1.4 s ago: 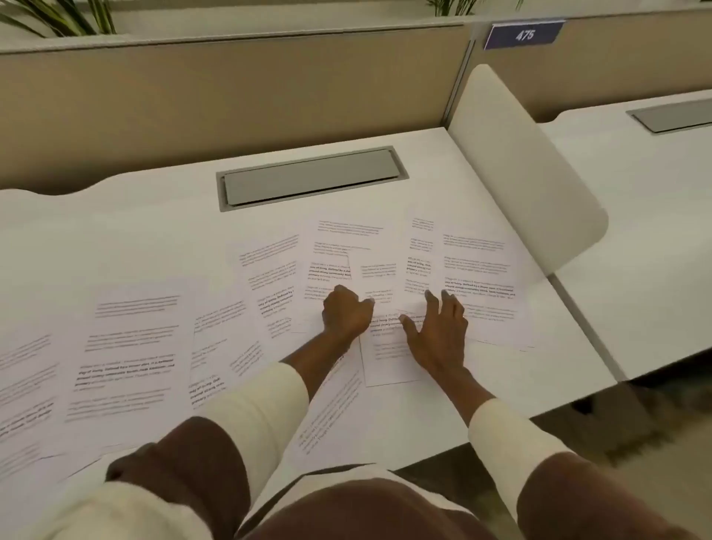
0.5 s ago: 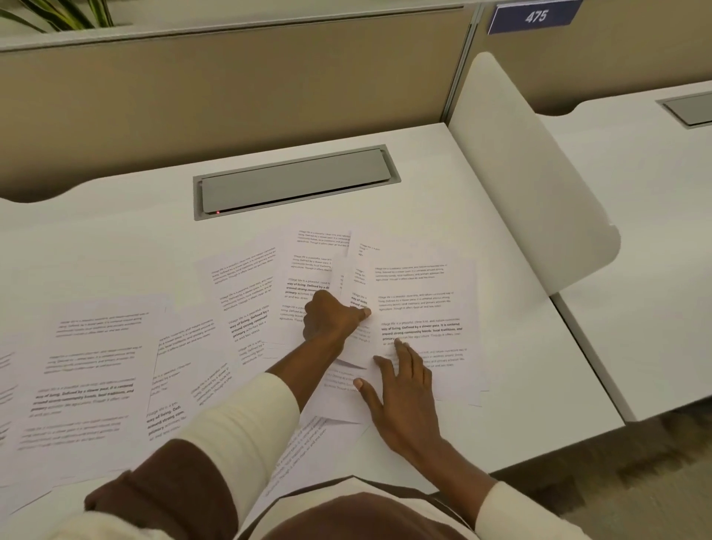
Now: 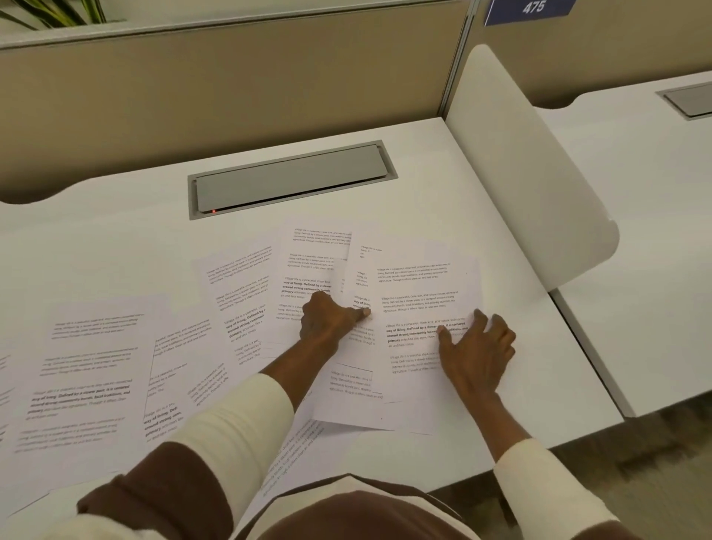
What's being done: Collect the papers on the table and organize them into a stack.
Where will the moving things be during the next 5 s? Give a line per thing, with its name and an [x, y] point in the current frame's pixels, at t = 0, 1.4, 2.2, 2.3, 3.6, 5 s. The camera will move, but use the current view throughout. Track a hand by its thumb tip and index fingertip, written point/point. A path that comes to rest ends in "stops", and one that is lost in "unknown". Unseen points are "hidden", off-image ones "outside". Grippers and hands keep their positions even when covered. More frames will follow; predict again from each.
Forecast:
stack of printed papers: [395, 340] [407, 262] [421, 247] [414, 250] [340, 283] [320, 298]
left hand: [375, 310]/[340, 309] [373, 256]/[365, 241] [377, 256]/[368, 236] [373, 253]/[361, 235] [311, 270]/[299, 264] [293, 268]/[258, 269]
right hand: [441, 334]/[475, 321] [428, 271]/[442, 253] [423, 270]/[451, 236] [424, 271]/[446, 239] [348, 283]/[364, 267] [352, 298]/[372, 274]

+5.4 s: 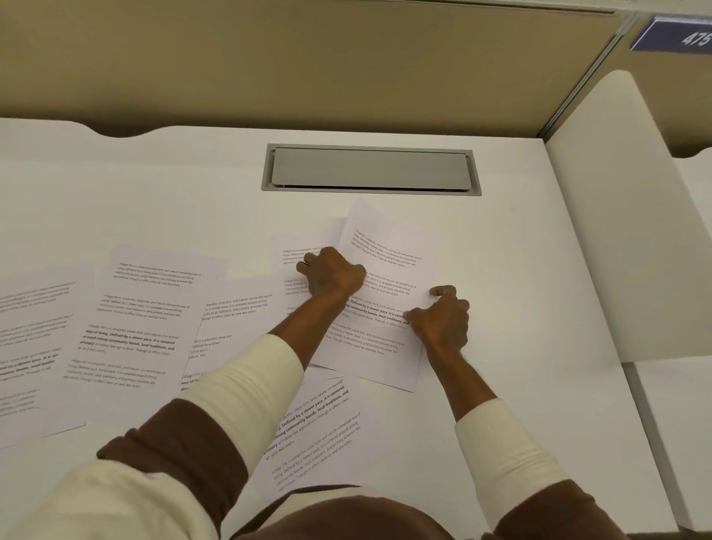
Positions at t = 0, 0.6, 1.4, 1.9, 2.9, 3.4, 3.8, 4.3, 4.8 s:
stack of printed papers: [378, 303] [373, 302] [372, 198] [354, 216] [342, 314] [322, 381] [303, 416] [302, 423] [265, 388]
left hand: [360, 269]/[335, 264] [360, 266]/[342, 261] [322, 193]/[322, 180] [314, 229]/[308, 218] [307, 297]/[287, 295] [277, 369]/[262, 368] [282, 406]/[235, 413] [260, 413]/[242, 410] [209, 367]/[199, 353]
right hand: [408, 313]/[433, 293] [409, 313]/[431, 294] [406, 232]/[412, 215] [380, 237]/[385, 228] [360, 307]/[382, 293] [337, 362]/[347, 347] [321, 400]/[346, 374] [326, 401]/[353, 360] [291, 378]/[302, 365]

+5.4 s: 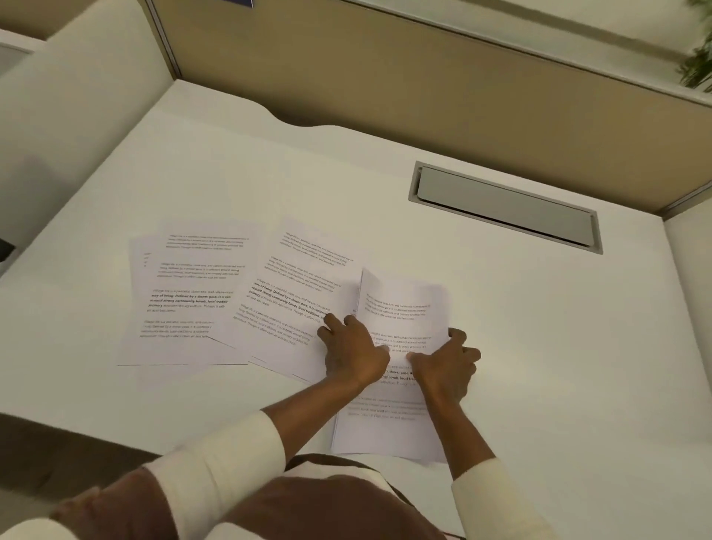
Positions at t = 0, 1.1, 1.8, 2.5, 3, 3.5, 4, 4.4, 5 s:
stack of printed papers: [398, 362] [405, 333] [307, 313] [300, 307] [208, 324] [149, 347] [181, 331] [190, 330] [205, 326]
printed paper sheet: [195, 292] [195, 292] [195, 292] [195, 292] [319, 297] [310, 320] [324, 316] [310, 241] hidden
left hand: [386, 343]/[351, 323] [376, 315]/[378, 308] [282, 294]/[252, 281] [285, 287]/[280, 278] [170, 305]/[181, 290] [103, 340]/[105, 323] [139, 321]/[146, 305] [154, 316]/[162, 302] [168, 312]/[167, 300]
right hand: [410, 358]/[447, 338] [435, 326]/[439, 306] [325, 320]/[355, 312] [325, 315]/[353, 309] [320, 295]/[324, 310] [320, 322]/[360, 290] [336, 317]/[366, 301] [343, 249]/[346, 228] [239, 313]/[249, 297]

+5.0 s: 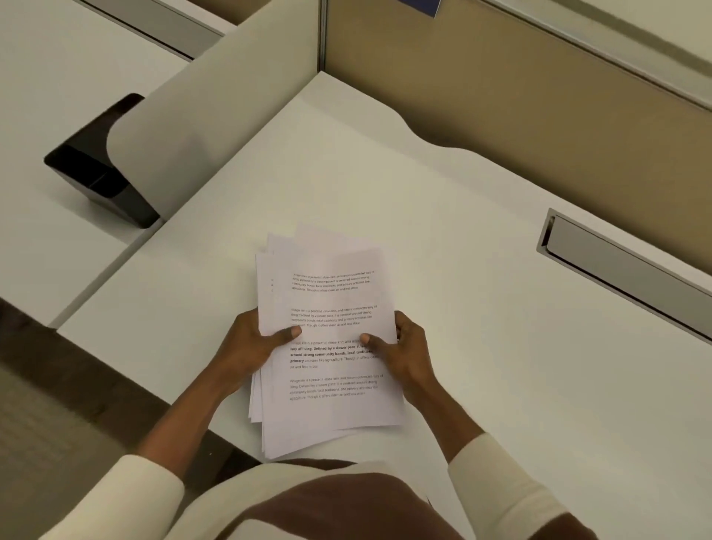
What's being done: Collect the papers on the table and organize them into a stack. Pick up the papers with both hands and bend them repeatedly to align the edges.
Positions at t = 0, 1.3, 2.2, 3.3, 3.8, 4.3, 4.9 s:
stack of printed papers: [328, 345] [260, 332] [278, 334] [358, 340] [501, 299] [577, 363] [599, 375]
printed paper sheet: hidden [385, 346] [422, 296] hidden hidden hidden hidden
left hand: [300, 324]/[297, 308] [220, 321]/[223, 306] [241, 321]/[245, 305] [326, 325]/[330, 305] [435, 288]/[446, 277] [536, 353]/[530, 323] [556, 360]/[542, 324]
right hand: [362, 339]/[371, 324] [391, 354]/[440, 321] [452, 324]/[463, 313] [388, 350]/[415, 335] [528, 346]/[540, 331] [606, 403]/[637, 390] [626, 413]/[654, 393]

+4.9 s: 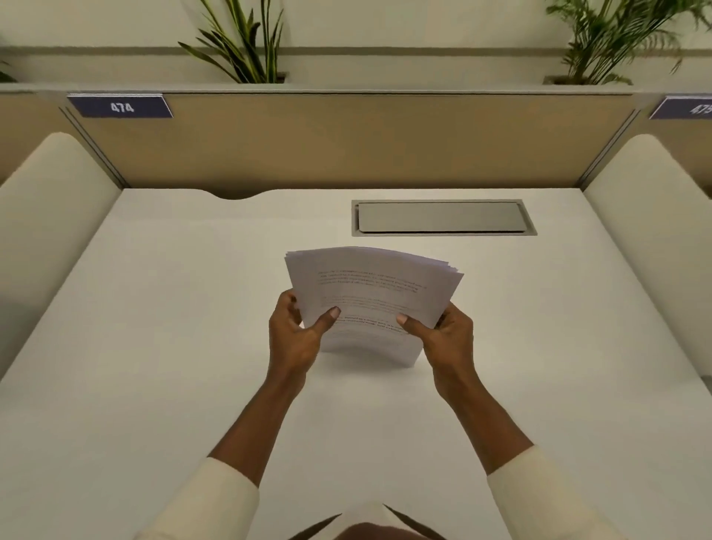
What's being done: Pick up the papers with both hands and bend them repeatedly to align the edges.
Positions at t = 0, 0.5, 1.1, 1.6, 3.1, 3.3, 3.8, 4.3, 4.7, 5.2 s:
stack of printed papers: [369, 305] [377, 303] [378, 299] [384, 297] [362, 304] [350, 303] [381, 314] [384, 330] [378, 301] [379, 302]
left hand: [336, 312]/[315, 292] [339, 306]/[323, 292] [344, 303]/[332, 286] [352, 307]/[339, 291] [332, 329]/[331, 312] [330, 333]/[328, 318] [335, 331]/[332, 321] [329, 320]/[331, 312] [330, 313]/[326, 299] [332, 314]/[325, 302]
right hand: [399, 320]/[410, 296] [400, 314]/[413, 287] [397, 316]/[408, 294] [402, 326]/[411, 304] [416, 335]/[413, 343] [404, 343]/[398, 350] [418, 340]/[424, 322] [431, 333]/[432, 322] [419, 315]/[429, 298] [416, 318]/[428, 301]

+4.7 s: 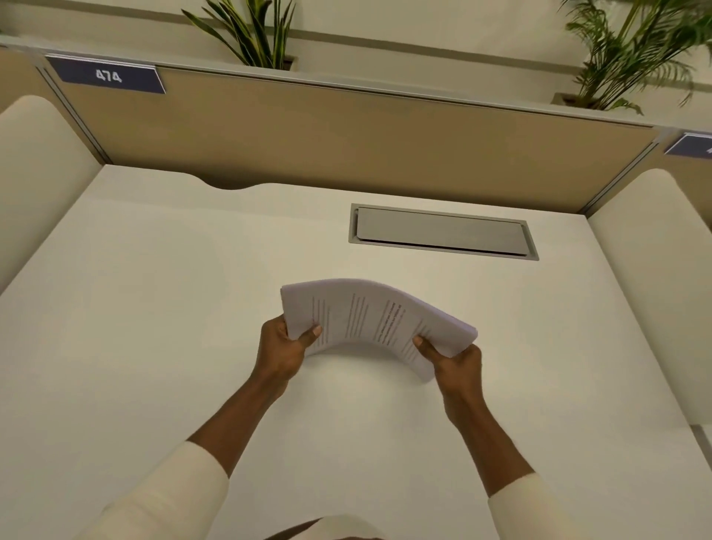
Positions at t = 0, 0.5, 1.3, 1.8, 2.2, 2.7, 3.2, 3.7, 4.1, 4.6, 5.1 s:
stack of printed papers: [373, 321] [373, 322] [358, 325] [399, 335] [410, 344] [400, 297] [399, 300] [395, 303] [396, 303] [390, 335] [351, 318]
left hand: [319, 328]/[317, 313] [322, 329]/[315, 315] [317, 350]/[313, 331] [355, 370]/[351, 350] [334, 338]/[334, 329] [353, 299]/[359, 283] [351, 307]/[353, 289] [355, 310]/[352, 295] [357, 316]/[352, 300] [355, 348]/[353, 334] [338, 353]/[331, 336]
right hand: [415, 340]/[427, 324] [411, 344]/[426, 327] [434, 350]/[425, 349] [406, 353]/[432, 336] [432, 359]/[437, 333] [416, 323]/[430, 305] [410, 322]/[422, 309] [404, 324]/[414, 313] [405, 326]/[416, 314] [399, 361]/[405, 338] [398, 360]/[395, 348]

